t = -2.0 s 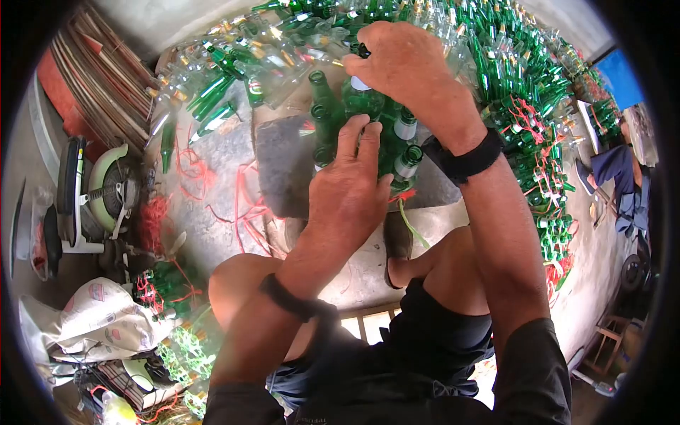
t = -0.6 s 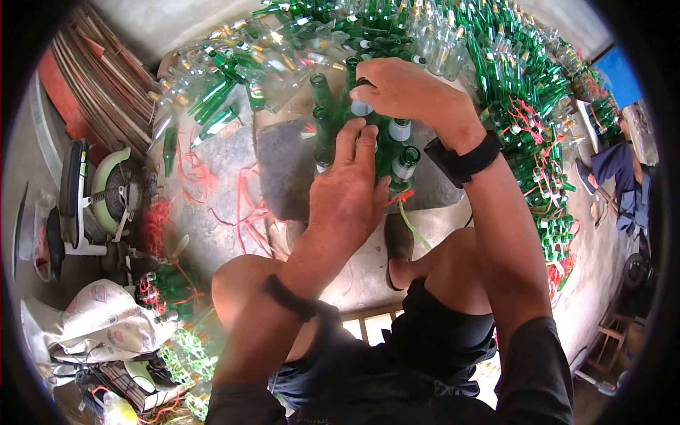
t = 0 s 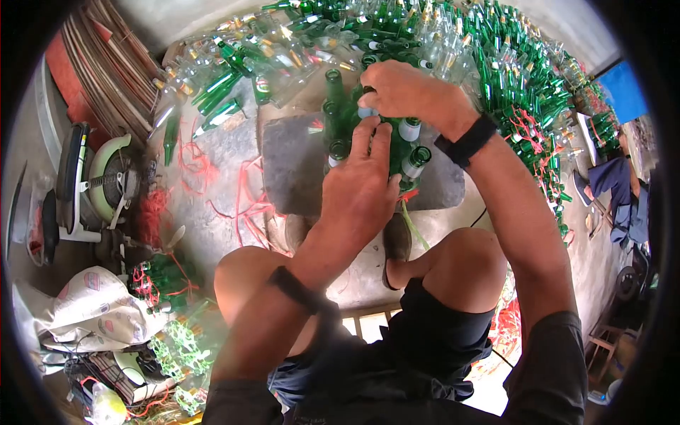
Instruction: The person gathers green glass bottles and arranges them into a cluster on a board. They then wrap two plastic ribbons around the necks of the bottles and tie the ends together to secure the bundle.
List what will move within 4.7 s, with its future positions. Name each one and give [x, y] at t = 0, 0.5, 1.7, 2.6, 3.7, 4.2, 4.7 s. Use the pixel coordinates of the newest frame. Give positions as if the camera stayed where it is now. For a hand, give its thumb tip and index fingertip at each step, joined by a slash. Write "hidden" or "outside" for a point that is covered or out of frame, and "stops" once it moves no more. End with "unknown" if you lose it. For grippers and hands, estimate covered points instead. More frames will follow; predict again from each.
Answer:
light green plastic ribbon: [412, 227] [412, 227] [412, 227] [412, 211] [465, 247] [479, 252] [496, 269]
left hand: [392, 178]/[384, 127] [393, 178]/[387, 128] [394, 179]/[388, 128] [396, 178]/[391, 128] [410, 191]/[408, 166] [461, 232]/[472, 208] [483, 262]/[493, 249]
right hand: [364, 99]/[372, 88] [365, 100]/[375, 88] [454, 166]/[458, 170] [426, 247]/[425, 245] [484, 265]/[476, 272] [492, 263]/[481, 263] [516, 289]/[505, 284]

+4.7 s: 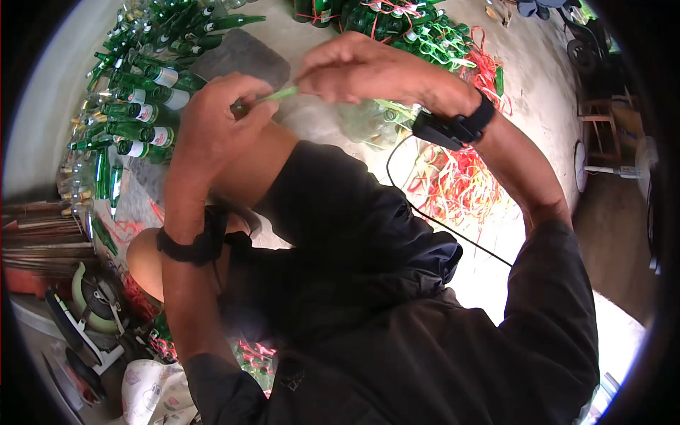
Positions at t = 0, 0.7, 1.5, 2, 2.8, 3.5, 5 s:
light green plastic ribbon: [282, 95] [355, 109] [370, 94] [446, 124] [418, 124] [421, 110] [436, 129]
left hand: [262, 102]/[263, 84] [279, 85]/[276, 81] [274, 85]/[278, 65] [450, 151]/[454, 96] [412, 132]/[414, 124] [421, 123]/[415, 119] [407, 130]/[405, 123]
right hand: [310, 88]/[306, 97] [450, 158]/[446, 147] [483, 146]/[477, 149] [459, 133]/[457, 141] [447, 140]/[438, 145] [442, 122]/[428, 129] [515, 158]/[514, 159]

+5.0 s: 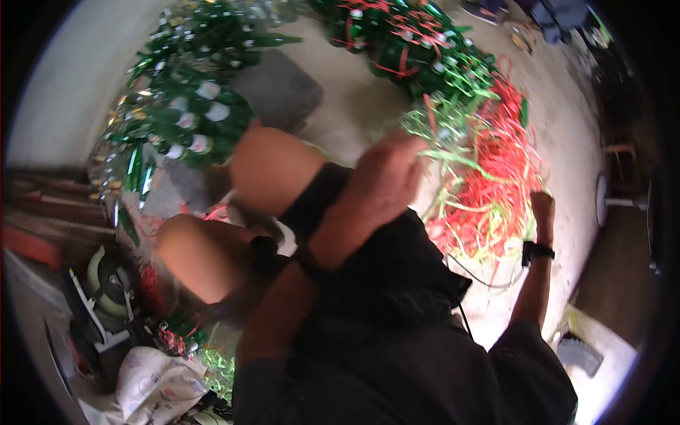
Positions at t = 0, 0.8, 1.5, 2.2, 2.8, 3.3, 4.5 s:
light green plastic ribbon: [457, 159] [327, 156] [293, 142] [265, 113] [239, 110] [224, 111] [259, 120]
left hand: [422, 159]/[421, 153] [483, 261]/[480, 255] [459, 280]/[457, 273] [246, 141]/[240, 125] [235, 117]/[202, 110] [230, 112]/[199, 107] [221, 110]/[207, 103]
right hand: [534, 191]/[534, 192] [343, 163]/[347, 146] [306, 160]/[313, 161] [273, 106]/[288, 113] [239, 103]/[254, 104] [218, 94]/[230, 90] [210, 89]/[224, 86]

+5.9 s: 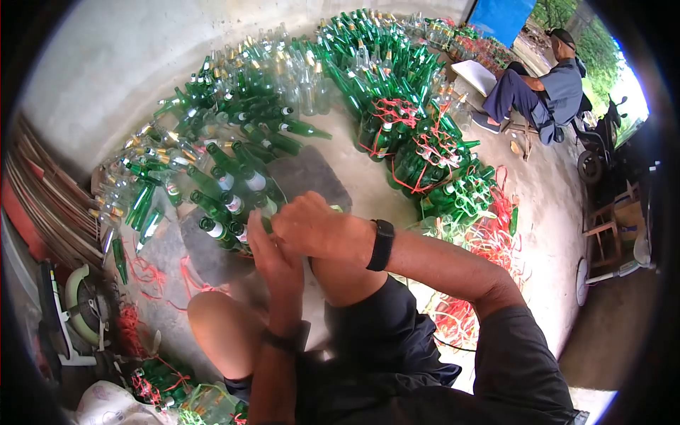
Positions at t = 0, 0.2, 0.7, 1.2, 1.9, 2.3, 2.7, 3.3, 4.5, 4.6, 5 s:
light green plastic ribbon: [267, 223] [267, 225] [269, 230] [271, 236] [292, 205] [257, 195] [195, 189] [190, 204] [196, 192] stops
left hand: [286, 231]/[258, 212] [292, 233]/[266, 210] [286, 236]/[280, 222] [260, 231]/[270, 222] [246, 241]/[252, 231] [235, 246]/[244, 238] [220, 250]/[234, 244] [211, 251]/[228, 247] [218, 236]/[230, 233] [220, 235]/[233, 233] [237, 237]/[237, 228]
right hand: [288, 239]/[292, 233] [291, 247]/[291, 235] [289, 250]/[285, 244] [306, 235]/[308, 231] [359, 165]/[367, 169] [303, 136]/[314, 143] [201, 139]/[217, 139] [183, 167]/[189, 160] [231, 147]/[238, 149] [238, 143]/[239, 148] [256, 148]/[260, 154]

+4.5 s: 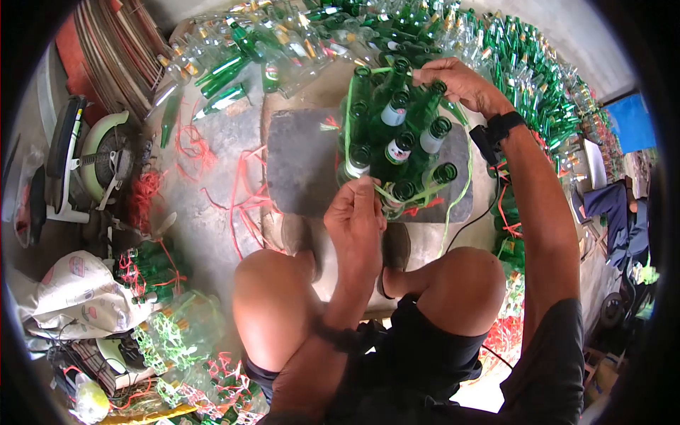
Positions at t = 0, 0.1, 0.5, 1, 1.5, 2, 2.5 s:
left hand: [365, 179]/[381, 185] [369, 181]/[385, 188] [392, 198]/[394, 184] [432, 227]/[418, 201] [444, 188]/[428, 165] stops
right hand: [417, 78]/[419, 86] [424, 80]/[420, 85] [445, 102]/[443, 111] [450, 119]/[449, 119] [450, 128]/[449, 130] [451, 133]/[454, 135] [459, 160]/[462, 157]

